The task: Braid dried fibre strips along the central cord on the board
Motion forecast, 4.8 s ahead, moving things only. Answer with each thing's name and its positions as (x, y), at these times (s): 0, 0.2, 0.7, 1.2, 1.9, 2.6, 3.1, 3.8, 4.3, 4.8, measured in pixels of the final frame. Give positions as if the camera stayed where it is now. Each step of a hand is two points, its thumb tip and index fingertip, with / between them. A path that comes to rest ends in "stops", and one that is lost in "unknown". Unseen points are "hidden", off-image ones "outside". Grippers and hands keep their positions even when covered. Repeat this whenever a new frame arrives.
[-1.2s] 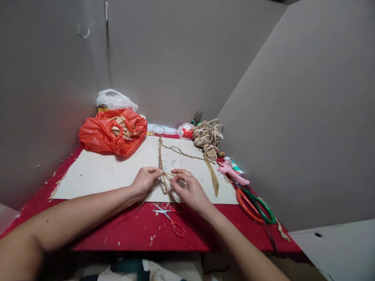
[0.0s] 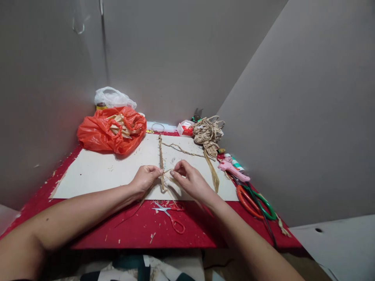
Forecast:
left hand: (167, 170)/(162, 176) (167, 170)/(162, 176) (167, 171)/(163, 176) (165, 172)/(161, 176) (164, 174)/(160, 179) (165, 171)/(161, 175) (162, 172)/(161, 174) (158, 179)/(162, 181) (165, 190)/(168, 185) (162, 177)/(162, 183)
right hand: (174, 171)/(175, 169) (176, 169)/(178, 158) (166, 179)/(163, 182) (163, 176)/(168, 185) (159, 178)/(159, 184) (164, 177)/(165, 186) (157, 171)/(161, 182) (160, 173)/(163, 184) (160, 180)/(166, 186) (162, 179)/(164, 183)

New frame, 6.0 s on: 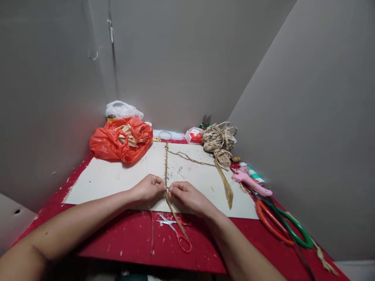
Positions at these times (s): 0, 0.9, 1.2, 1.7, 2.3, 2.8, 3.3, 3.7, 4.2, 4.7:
braided fibre cord with loose ends: (166, 174) (163, 178) (165, 174) (165, 176) (165, 176) (167, 174) (175, 152) (171, 176) (166, 176) (166, 175)
wide dried fibre strip: (226, 186) (226, 186) (226, 186) (226, 186) (226, 186) (226, 186) (215, 178) (198, 173) (149, 220) (152, 227)
left hand: (170, 189)/(168, 195) (168, 192)/(164, 195) (170, 187)/(165, 193) (164, 192)/(164, 197) (168, 213)/(164, 216) (200, 161)/(197, 165) (229, 157)/(226, 156) (210, 141)/(207, 138) (167, 178)/(157, 176) (168, 182)/(164, 188)
right hand: (170, 190)/(170, 198) (163, 204)/(172, 218) (167, 181)/(168, 193) (165, 187)/(173, 198) (163, 191)/(166, 196) (164, 191)/(164, 194) (164, 188)/(165, 191) (166, 188)/(167, 193) (165, 185)/(166, 192) (164, 185)/(166, 193)

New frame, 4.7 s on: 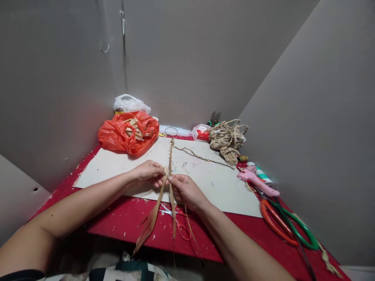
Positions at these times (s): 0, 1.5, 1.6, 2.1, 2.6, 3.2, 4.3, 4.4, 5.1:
wide dried fibre strip: (154, 214) (151, 213) (147, 212) (163, 212) (160, 212) (166, 218) (108, 163) (109, 165) (116, 170)
left hand: (171, 174)/(167, 179) (165, 182)/(162, 178) (165, 180)/(162, 177) (164, 180)/(162, 177) (168, 179)/(162, 178) (169, 184)/(163, 177) (132, 137)/(132, 131) (144, 154)/(146, 151) (172, 172)/(166, 176)

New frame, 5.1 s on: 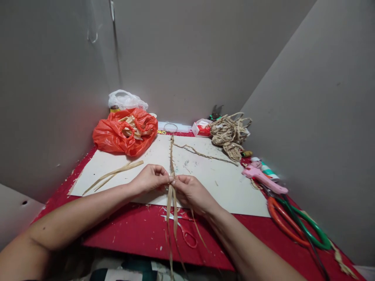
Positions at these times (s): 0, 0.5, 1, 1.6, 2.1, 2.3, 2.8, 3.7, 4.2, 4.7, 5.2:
left hand: (174, 177)/(168, 180) (170, 175)/(167, 178) (171, 180)/(171, 182) (167, 174)/(165, 177) (170, 178)/(167, 178) (170, 179)/(167, 180) (165, 185)/(166, 189) (166, 183)/(166, 185) (167, 183)/(164, 185) (167, 184)/(165, 188) (172, 184)/(169, 186)
right hand: (170, 179)/(177, 188) (168, 182)/(172, 189) (167, 182)/(173, 190) (168, 181)/(168, 186) (169, 183)/(171, 188) (171, 183)/(172, 187) (173, 184)/(176, 188) (171, 186)/(173, 190) (170, 186)/(175, 191) (168, 188)/(177, 192) (169, 187)/(179, 192)

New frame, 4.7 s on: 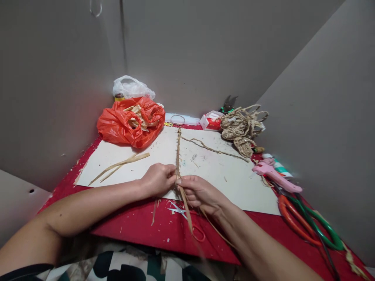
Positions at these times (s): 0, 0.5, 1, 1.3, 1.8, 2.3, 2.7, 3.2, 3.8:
left hand: (175, 178)/(172, 181) (181, 178)/(177, 180) (183, 175)/(181, 177) (184, 177)/(182, 178) (186, 179)/(179, 182) (184, 181)/(179, 184) (182, 182)/(180, 185) (184, 183)/(180, 182) (183, 183)/(179, 181)
right hand: (177, 182)/(186, 186) (179, 181)/(188, 186) (180, 178)/(189, 185) (181, 180)/(181, 187) (186, 183)/(187, 188) (191, 185)/(192, 191) (177, 189)/(174, 198) (169, 210)/(174, 218) (179, 178)/(184, 189)

